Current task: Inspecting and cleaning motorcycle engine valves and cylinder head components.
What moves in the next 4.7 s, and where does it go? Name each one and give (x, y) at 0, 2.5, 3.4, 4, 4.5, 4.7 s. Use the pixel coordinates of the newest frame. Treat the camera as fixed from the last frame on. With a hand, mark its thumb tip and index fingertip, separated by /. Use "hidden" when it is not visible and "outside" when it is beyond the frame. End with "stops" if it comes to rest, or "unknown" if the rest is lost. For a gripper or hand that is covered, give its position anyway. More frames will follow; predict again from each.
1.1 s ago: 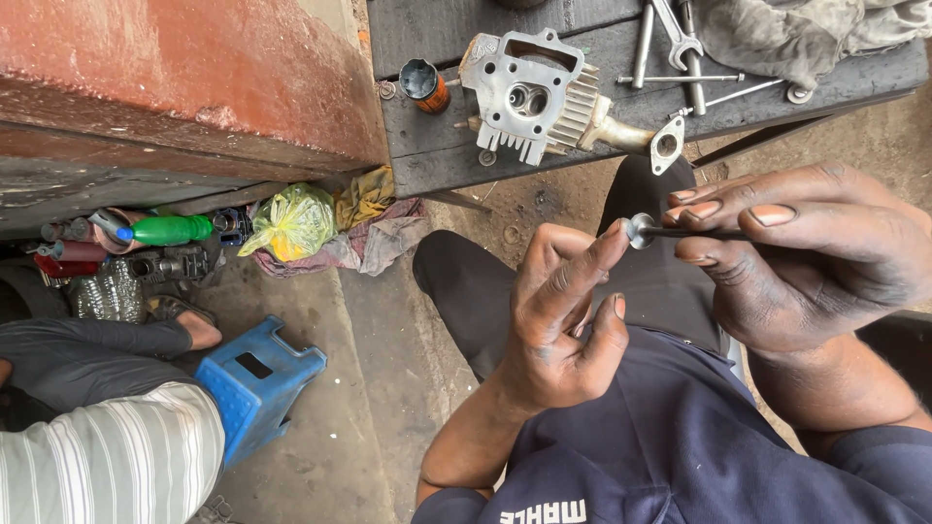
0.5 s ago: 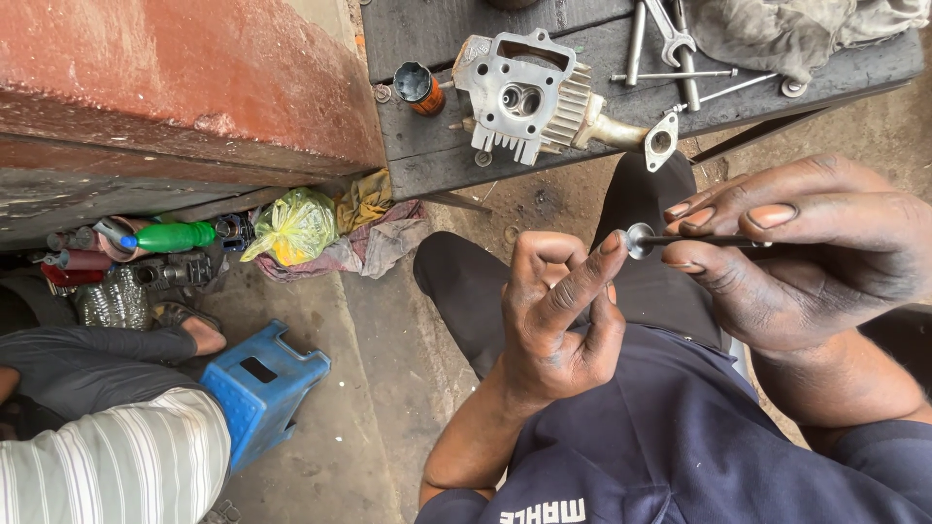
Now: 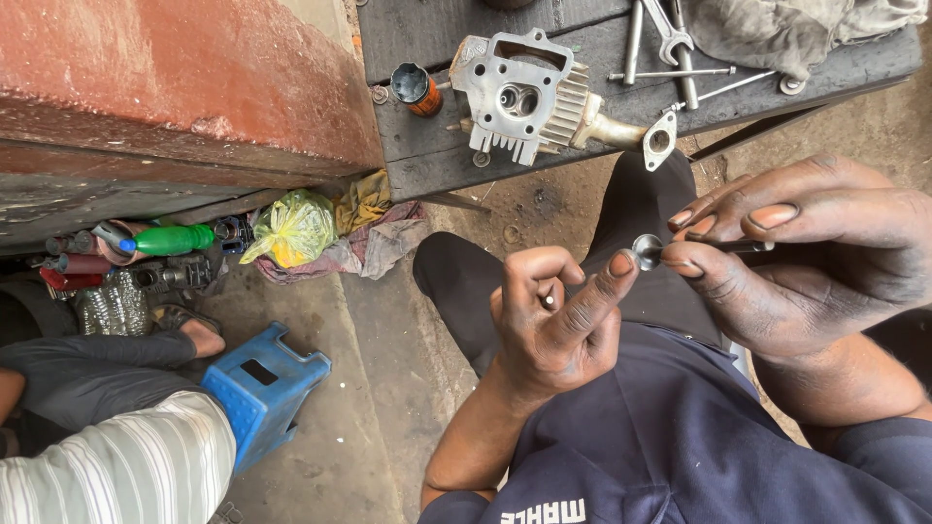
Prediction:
steel engine valve: (690, 249) hidden (506, 73) (500, 94) stops
left hand: (593, 280)/(627, 258) (479, 307)/(457, 271) (492, 305)/(473, 266) (496, 303)/(478, 263) (499, 301)/(484, 262) (501, 300)/(487, 261)
right hand: (682, 251)/(765, 202) outside (497, 82)/(516, 50) (524, 122)/(541, 78) (524, 156)/(528, 95) (520, 168)/(516, 96)

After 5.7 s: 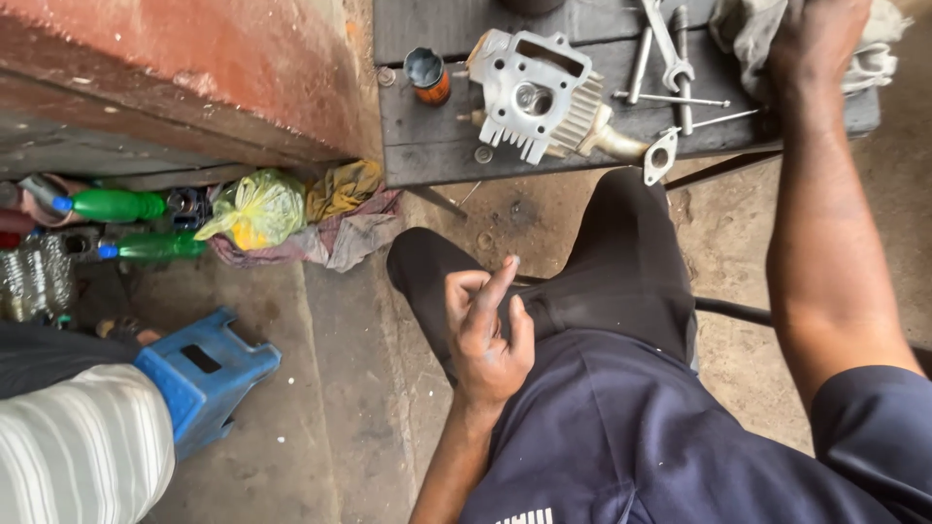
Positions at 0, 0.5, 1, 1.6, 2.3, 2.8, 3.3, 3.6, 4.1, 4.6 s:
steel engine valve: hidden hidden (503, 281) (534, 287) (619, 263) (653, 245) (646, 253) (651, 256) (650, 254) (665, 260)
dirty grey rag: (808, 41) (794, 47) (730, 72) (770, 95) stops
left hand: (512, 301)/(509, 258) (517, 294)/(499, 242) (413, 307)/(463, 177) (528, 334)/(487, 171) (583, 280)/(463, 177) (467, 361)/(555, 226) (519, 402)/(590, 259) (545, 414)/(595, 271) (523, 408)/(602, 281) (541, 424)/(610, 293)
right hand: outside (772, 19)/outside (731, 102)/(734, 82) (623, 234)/(624, 207) (649, 277)/(648, 256) (676, 251)/(695, 212) (679, 257)/(700, 221) (684, 258)/(701, 223) (685, 260)/(710, 230) (696, 266)/(719, 233)

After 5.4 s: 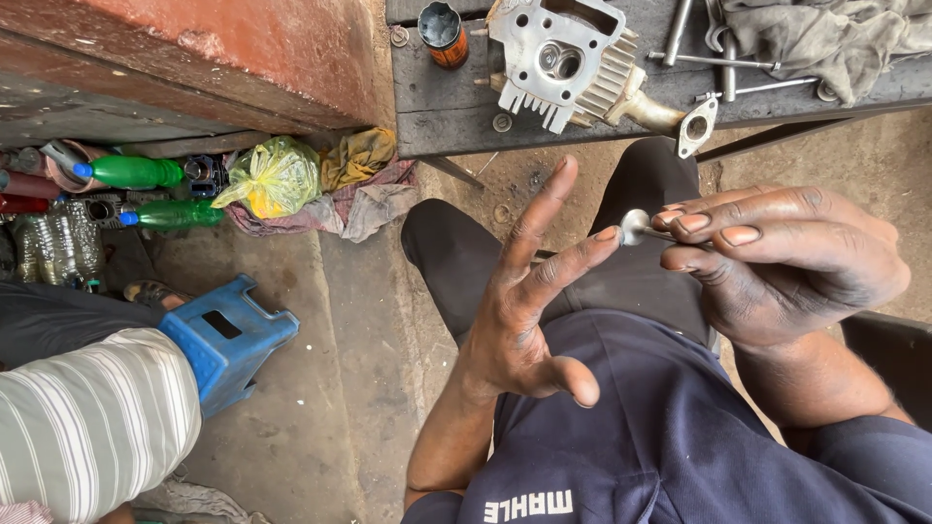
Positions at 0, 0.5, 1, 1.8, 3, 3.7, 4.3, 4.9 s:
steel engine valve: (670, 236) (675, 237) (681, 243) (689, 245) (666, 255) (693, 249) (666, 262) (669, 266)
left hand: (585, 403)/(610, 246) (614, 400)/(604, 246) (637, 389)/(609, 238) (646, 385)/(617, 233) (576, 404)/(597, 251) (633, 363)/(614, 249) (504, 361)/(615, 276) (462, 346)/(593, 263)
right hand: (681, 257)/(724, 226) (682, 261)/(733, 229) (680, 273)/(736, 237) (686, 279)/(759, 241) (700, 276)/(739, 242) (718, 260)/(756, 227) (702, 279)/(738, 245) (716, 287)/(742, 253)

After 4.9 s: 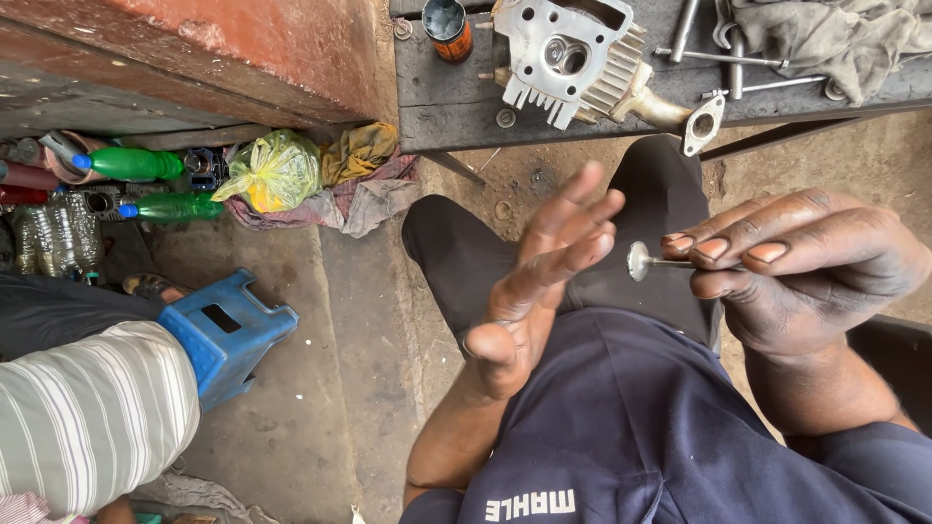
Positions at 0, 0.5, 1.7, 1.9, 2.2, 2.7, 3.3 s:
left hand: (465, 342)/(598, 259) (519, 358)/(628, 256) (472, 304)/(603, 256) (467, 309)/(592, 236) (512, 345)/(620, 259) (570, 362)/(626, 255) (563, 369)/(602, 237)
right hand: (723, 284)/(751, 251) (717, 288)/(755, 254) (722, 285)/(772, 251) (717, 290)/(760, 257) (722, 293)/(762, 256) (721, 286)/(759, 245) (708, 277)/(745, 246)

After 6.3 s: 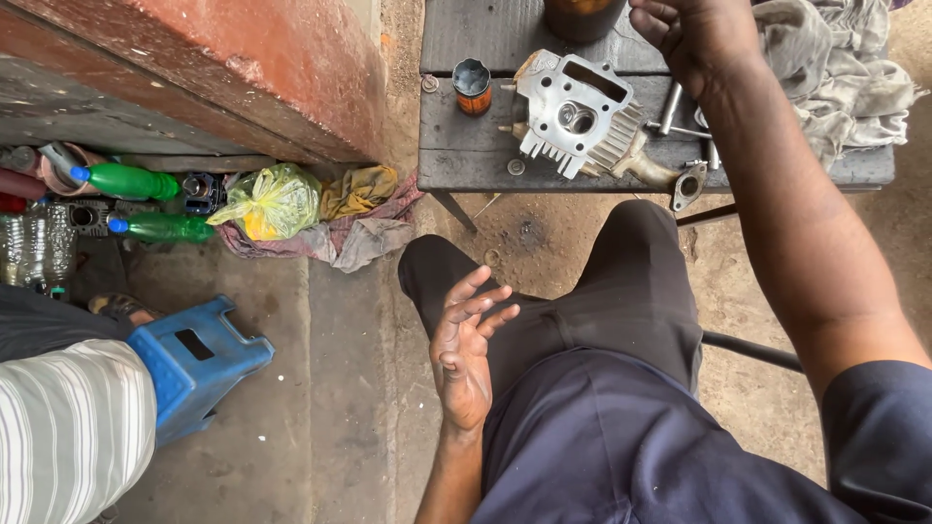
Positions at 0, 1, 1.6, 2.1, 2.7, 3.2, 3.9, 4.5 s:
steel engine valve: (636, 7) (585, 103) (581, 110) (578, 120) (582, 119) (586, 119) hidden hidden
left hand: (445, 360)/(488, 302) (452, 355)/(495, 300) (459, 350)/(503, 296) (479, 333)/(518, 283) (611, 184)/(525, 92) (607, 180)/(524, 93) (580, 183)/(511, 111) (662, 217)/(652, 187)
right hand: outside (590, 120)/(599, 101) (583, 129)/(598, 108) (582, 136)/(585, 103) (583, 171)/(593, 107) (626, 219)/(651, 145) (568, 134)/(590, 104) (879, 112)/(878, 87)

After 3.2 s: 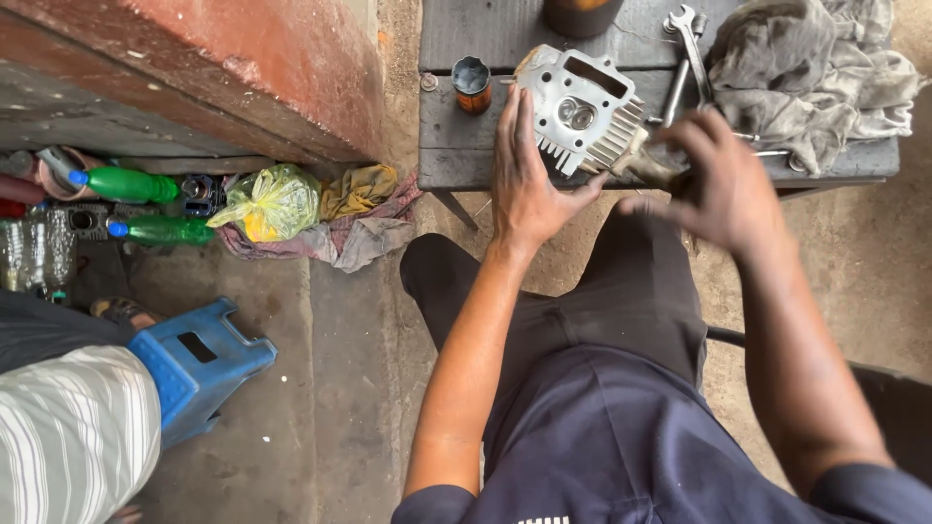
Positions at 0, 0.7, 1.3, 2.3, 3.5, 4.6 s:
finned aluminium cylinder head: (585, 115) (566, 110) (582, 107) stops
dirty grey rag: (808, 80) (808, 80) (843, 87) (722, 202) (798, 123) (844, 65)
silver open-ended spanner: (693, 55) (693, 55) (693, 55) (693, 55) (693, 55) (684, 94)
left hand: (604, 178)/(519, 92) (576, 182)/(505, 111) (660, 215)/(650, 184) (728, 310)/(715, 262) (674, 358)/(711, 344) (631, 284)/(636, 267)
right hand: (623, 217)/(649, 142) (562, 134)/(584, 103) (879, 106)/(878, 80) (794, 168)/(733, 150) (910, 91)/(903, 69) (715, 128)/(723, 129)

